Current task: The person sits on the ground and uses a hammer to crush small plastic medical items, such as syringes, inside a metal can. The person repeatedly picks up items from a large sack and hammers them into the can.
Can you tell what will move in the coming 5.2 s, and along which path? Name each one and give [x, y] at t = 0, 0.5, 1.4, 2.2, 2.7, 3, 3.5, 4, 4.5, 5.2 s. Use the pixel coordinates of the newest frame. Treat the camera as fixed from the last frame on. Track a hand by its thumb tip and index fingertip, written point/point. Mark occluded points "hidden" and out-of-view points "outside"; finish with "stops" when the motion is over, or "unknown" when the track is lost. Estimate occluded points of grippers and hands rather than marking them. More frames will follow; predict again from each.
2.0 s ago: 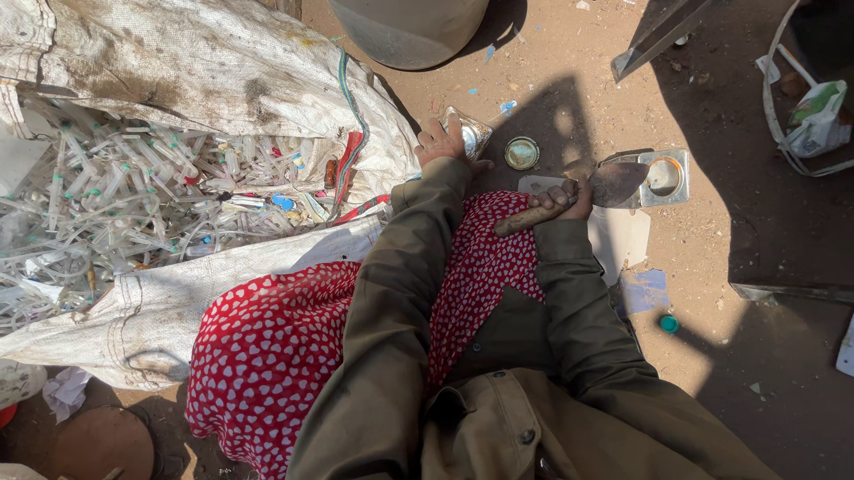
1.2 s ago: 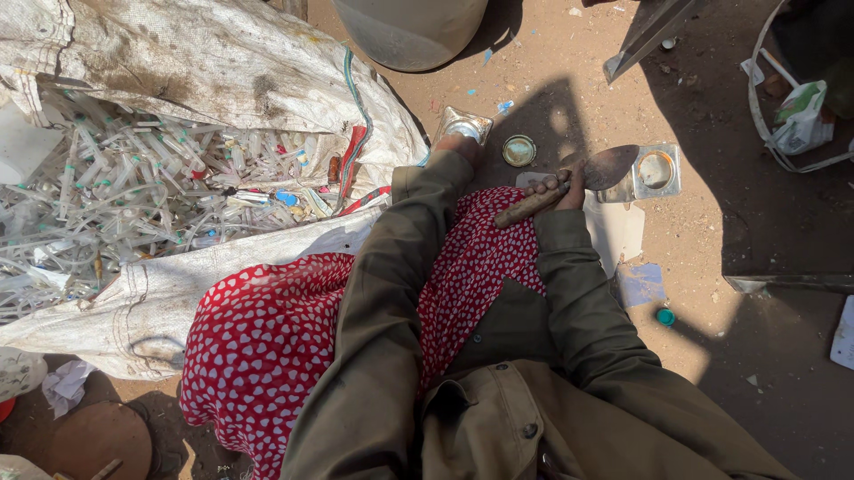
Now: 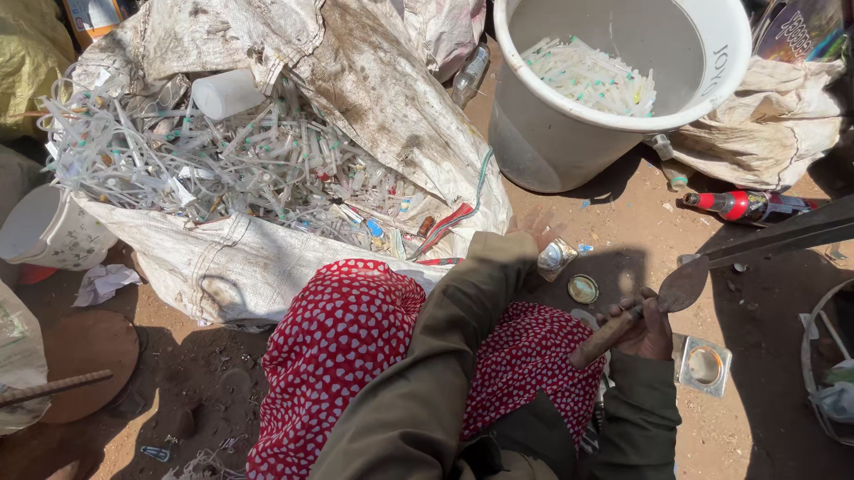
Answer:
wooden-handled metal trowel: [643, 311] [652, 330] [647, 285] [578, 222] [581, 214] [550, 225] [557, 229] [563, 222] [615, 293] [571, 325]
square metal tin with foil-covered top: [551, 259] [530, 255] [531, 267] [534, 264] [538, 264] [536, 262] [535, 261] [537, 260] [531, 253] [532, 241]
left hand: [549, 259]/[564, 228] [518, 246]/[509, 236] [534, 300]/[517, 260] [536, 293]/[526, 262] [538, 293]/[529, 260] [538, 292]/[529, 260] [534, 291]/[527, 260] [533, 289]/[524, 253] [546, 284]/[520, 247] [536, 254]/[518, 230]
right hand: [659, 311]/[648, 299] [667, 310]/[675, 304] [742, 285]/[753, 287] [609, 191]/[617, 206] [611, 190]/[620, 205] [553, 199]/[570, 210] [565, 203]/[581, 217] [582, 201]/[589, 213] [695, 275]/[685, 285] [629, 283]/[619, 307]

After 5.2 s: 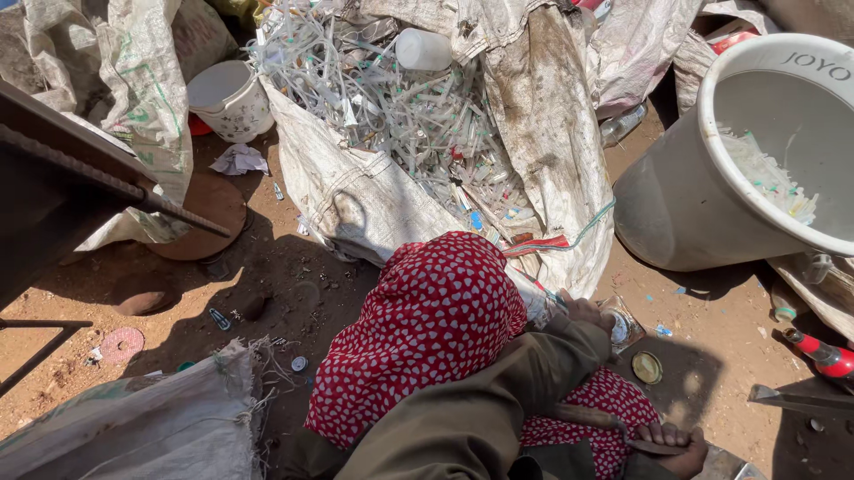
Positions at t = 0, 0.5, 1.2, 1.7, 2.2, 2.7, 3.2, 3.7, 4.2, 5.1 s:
wooden-handled metal trowel: [622, 428] [622, 438] [624, 442] [617, 429] [613, 431] [611, 432] [623, 434] [769, 377] [659, 318] [661, 314]
square metal tin with foil-covered top: [618, 327] [616, 333] [613, 329] [609, 326] [605, 323] [606, 325] [599, 326] [607, 337] stops
left hand: [616, 340]/[608, 309] [612, 333]/[619, 322] [612, 358]/[595, 319] [595, 354]/[602, 325] [591, 355]/[597, 325] [589, 356]/[598, 322] [585, 356]/[589, 328] [586, 366]/[594, 333] [582, 364]/[591, 325] [583, 356]/[591, 325]
right hand: [708, 422]/[686, 440] [704, 427]/[686, 447] [711, 437]/[687, 456] [684, 424]/[687, 427] [668, 426]/[686, 429] [668, 425]/[679, 427] [703, 443]/[700, 446] outside [688, 292]/[692, 311] [678, 299]/[688, 317]

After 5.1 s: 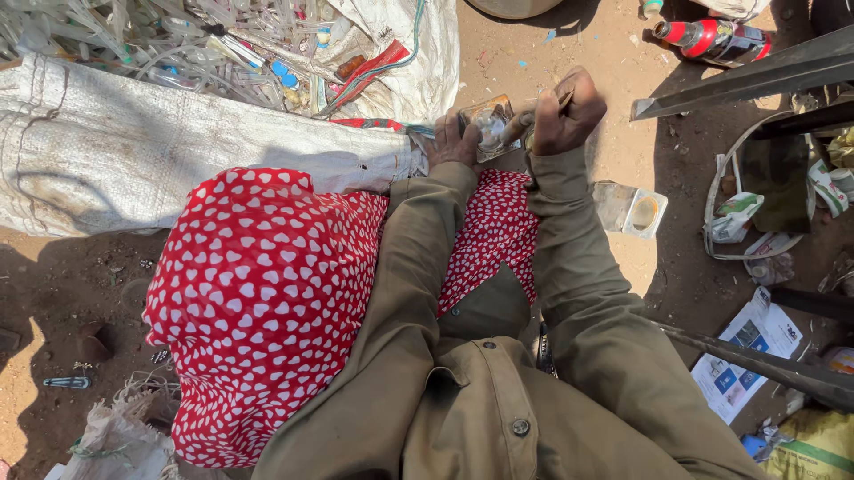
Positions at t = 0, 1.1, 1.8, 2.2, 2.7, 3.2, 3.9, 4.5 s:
wooden-handled metal trowel: [539, 111] [531, 137] [566, 129] [620, 100] [577, 107] [602, 148] [597, 139] [672, 197]
square metal tin with foil-covered top: [490, 129] [486, 139] [487, 142] [490, 138] [488, 140] [496, 135] [543, 151] [506, 141]
left hand: [479, 166]/[474, 129] [476, 169]/[464, 123] [480, 172]/[474, 126] [473, 169]/[484, 132] [470, 165]/[479, 134] [492, 180]/[488, 130] [591, 202]/[599, 179] [499, 175]/[499, 124]
right hand: [551, 84]/[567, 98] [577, 102]/[578, 118] [635, 106]/[632, 121] [703, 95]/[700, 96] [641, 90]/[637, 105] [681, 139]/[668, 150] [556, 215]/[574, 191] [605, 261]/[642, 243]

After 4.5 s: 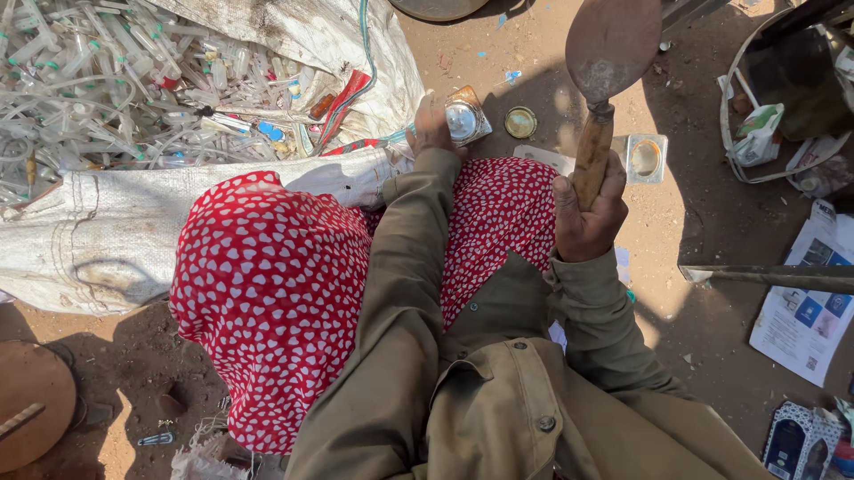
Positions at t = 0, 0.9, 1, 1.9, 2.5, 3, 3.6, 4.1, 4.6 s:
wooden-handled metal trowel: [602, 107] [524, 79] [490, 106] [564, 81] [477, 102] [522, 74] [485, 113] [547, 126] [549, 120]
square metal tin with foil-covered top: [462, 119] [456, 123] [457, 121] [435, 102] [440, 104] [439, 96] [436, 106] [433, 107] [452, 99]
left hand: [470, 152]/[453, 106] [471, 152]/[451, 132] [472, 153]/[450, 131] [456, 139]/[434, 113] [437, 124]/[434, 119] [440, 124]/[434, 117] [428, 117]/[421, 118] [426, 112]/[419, 103] [463, 127]/[424, 80]
right hand: [561, 187]/[595, 160] [507, 166]/[532, 130] [499, 164]/[517, 123] [518, 146]/[542, 120] [468, 154]/[493, 117] [479, 141]/[510, 112] [472, 155]/[500, 120] [522, 163]/[545, 144] [524, 161]/[545, 142]

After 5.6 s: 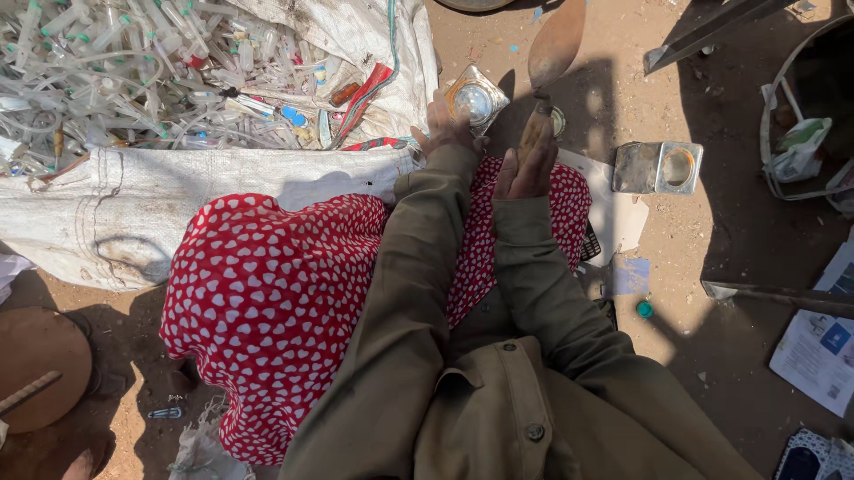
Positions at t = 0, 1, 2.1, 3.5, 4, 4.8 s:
wooden-handled metal trowel: [543, 93] [527, 78] [575, 78] [550, 59] [604, 41] [624, 135]
square metal tin with foil-covered top: [474, 103] [474, 97] [483, 98] [480, 88] [477, 84] [483, 77]
left hand: [488, 145]/[470, 113] [483, 145]/[458, 106] [475, 104]/[463, 55] [483, 125]/[457, 73] [484, 124]/[462, 76] [560, 171]/[587, 136]
right hand: [511, 155]/[545, 122] [499, 142]/[532, 108] [557, 152]/[601, 114] [561, 100]/[581, 61] [566, 90]/[587, 54] [617, 133]/[614, 122]

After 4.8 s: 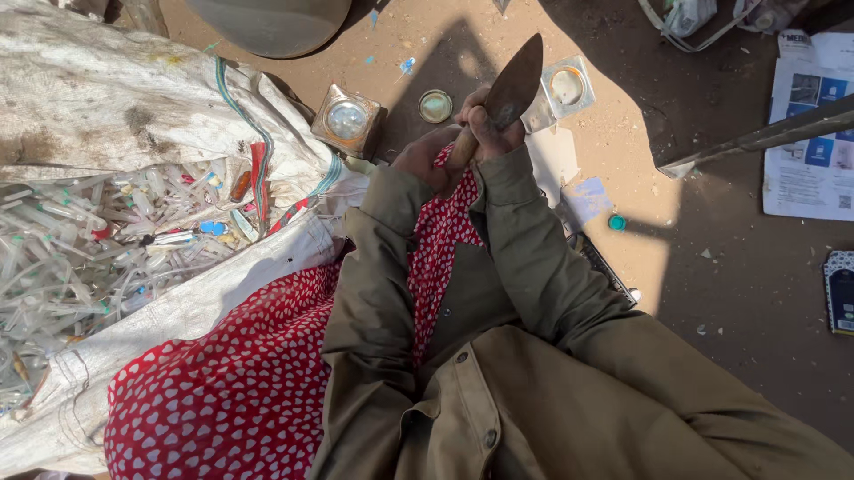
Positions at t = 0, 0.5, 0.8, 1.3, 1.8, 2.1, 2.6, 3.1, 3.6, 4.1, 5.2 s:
wooden-handled metal trowel: [491, 112] [526, 166] [486, 172] [539, 182] [502, 196] [520, 124] [382, 55] [355, 67] [384, 37] [375, 18] [360, 62]
square metal tin with foil-covered top: [348, 121] [348, 121] [348, 121] [348, 121] [321, 130] [371, 126] [372, 106] [387, 114] [389, 113] [387, 111] [399, 106]
left hand: [453, 170]/[463, 127] [482, 198]/[480, 170] [461, 194]/[464, 169] [382, 155]/[357, 101] [344, 152]/[285, 114] [389, 148]/[354, 127] [388, 145]/[332, 102] [403, 150]/[347, 111] [409, 145]/[345, 106] [406, 151]/[345, 109] [389, 145]/[359, 116]
right hand: [479, 116]/[478, 104] [544, 135]/[582, 108] [539, 129]/[525, 153] [559, 145]/[556, 136] [518, 169]/[506, 168] [621, 88]/[605, 122] outside/[389, 12] outside outside/[388, 11] outside outside/[383, 23]

